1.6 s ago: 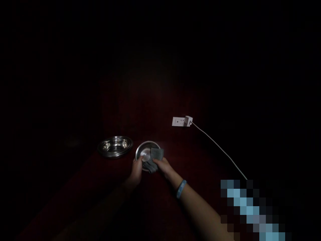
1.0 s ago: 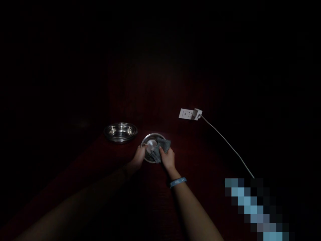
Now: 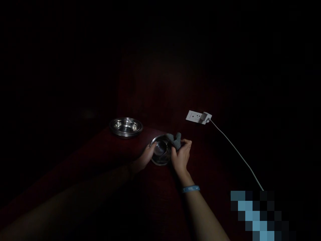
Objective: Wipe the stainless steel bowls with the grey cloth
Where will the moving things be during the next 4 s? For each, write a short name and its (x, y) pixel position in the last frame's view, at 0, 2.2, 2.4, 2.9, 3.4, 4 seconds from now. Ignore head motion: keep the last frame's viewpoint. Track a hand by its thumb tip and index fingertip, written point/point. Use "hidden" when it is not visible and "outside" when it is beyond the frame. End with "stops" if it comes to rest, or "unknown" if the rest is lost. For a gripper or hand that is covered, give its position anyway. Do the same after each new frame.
small stainless steel bowl: (161, 150) (159, 144) (160, 146) (160, 147) (162, 145) (165, 143)
grey cloth: (174, 141) (183, 145) (175, 146) (168, 148) (170, 151) (171, 148)
left hand: (156, 142)/(159, 141) (148, 134)/(157, 136) (150, 134)/(159, 136) (152, 135)/(160, 138) unknown
right hand: (175, 146)/(179, 140) (188, 141)/(181, 143) (180, 142)/(176, 142) (168, 147)/(168, 144) (166, 147)/(165, 148) (170, 144)/(168, 145)

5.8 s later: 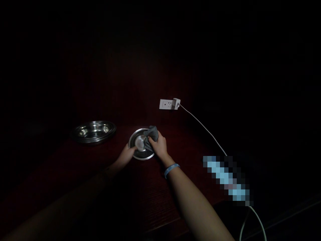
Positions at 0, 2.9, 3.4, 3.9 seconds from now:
small stainless steel bowl: (142, 144) hidden (148, 150) (145, 149)
right hand: (149, 137)/(150, 134) (137, 144)/(131, 141) (142, 140)/(137, 134) (146, 137)/(143, 131)

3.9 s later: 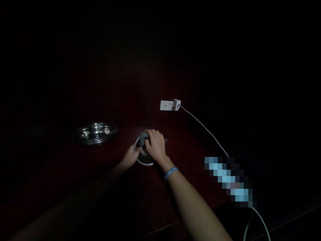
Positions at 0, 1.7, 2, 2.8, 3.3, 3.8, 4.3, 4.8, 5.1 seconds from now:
small stainless steel bowl: (146, 150) (137, 133) (141, 133) (139, 141) (141, 134) (142, 135) (138, 142) (139, 135) (137, 134)
left hand: (141, 147)/(143, 142) (130, 135)/(137, 133) (139, 138)/(137, 133) (127, 132)/(135, 130) (135, 136)/(140, 133) (132, 135)/(134, 133) (126, 132)/(136, 131) (134, 136)/(140, 133) (142, 141)/(144, 139)
right hand: (147, 139)/(144, 132) (144, 139)/(148, 136) (145, 140)/(149, 136) (149, 139)/(149, 131) (146, 141)/(151, 135) (151, 137)/(154, 129) (146, 139)/(147, 130) (145, 139)/(150, 133) (144, 139)/(149, 133)

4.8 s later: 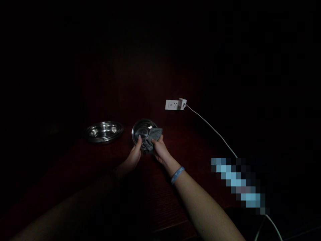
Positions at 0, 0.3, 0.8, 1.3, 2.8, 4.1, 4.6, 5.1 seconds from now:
grey cloth: (151, 139) (152, 138) (153, 136) (152, 137) (169, 135) (169, 130) (140, 149) (138, 146)
left hand: (140, 135)/(146, 133) (147, 140)/(150, 138) (131, 133)/(133, 131) (134, 134)/(137, 131) (133, 138)/(134, 135) (137, 138)/(138, 135) (137, 141)/(140, 139) (134, 140)/(138, 140)
right hand: (151, 138)/(155, 133) (150, 138)/(154, 132) (154, 137)/(153, 128) (152, 138)/(154, 130) (179, 134)/(171, 128) (177, 126)/(163, 124) (147, 139)/(141, 136) (135, 149)/(130, 146)

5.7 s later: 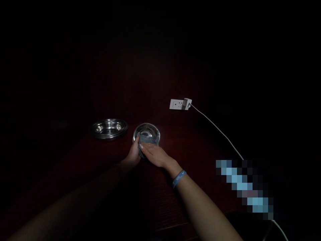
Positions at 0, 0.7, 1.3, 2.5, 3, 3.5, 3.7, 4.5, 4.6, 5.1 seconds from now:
small stainless steel bowl: (146, 137) (147, 138) hidden (146, 136) (146, 138) (147, 139) (149, 138) (154, 132) (154, 133) (150, 136)
grey cloth: (146, 143) (152, 141) (159, 134) hidden (154, 137) (156, 144) (157, 143) (160, 140) stops
right hand: (140, 147)/(136, 144) (145, 144)/(145, 147) (153, 142)/(159, 128) unknown

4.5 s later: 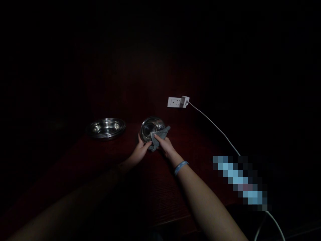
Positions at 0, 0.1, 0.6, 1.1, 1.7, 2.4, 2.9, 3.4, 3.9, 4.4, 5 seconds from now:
small stainless steel bowl: (152, 131) (152, 131) (148, 134) (147, 134) (147, 134) (147, 134) (147, 134) (147, 134) (148, 135) (146, 134) (145, 133)
left hand: (151, 140)/(145, 129) (149, 140)/(145, 129) (143, 136)/(143, 131) (144, 138)/(144, 132) (144, 137)/(144, 133) (147, 136)/(145, 131) (148, 135)/(146, 130) (148, 137)/(145, 131) (148, 136)/(146, 131) (142, 132)/(142, 131) (146, 132)/(144, 130)

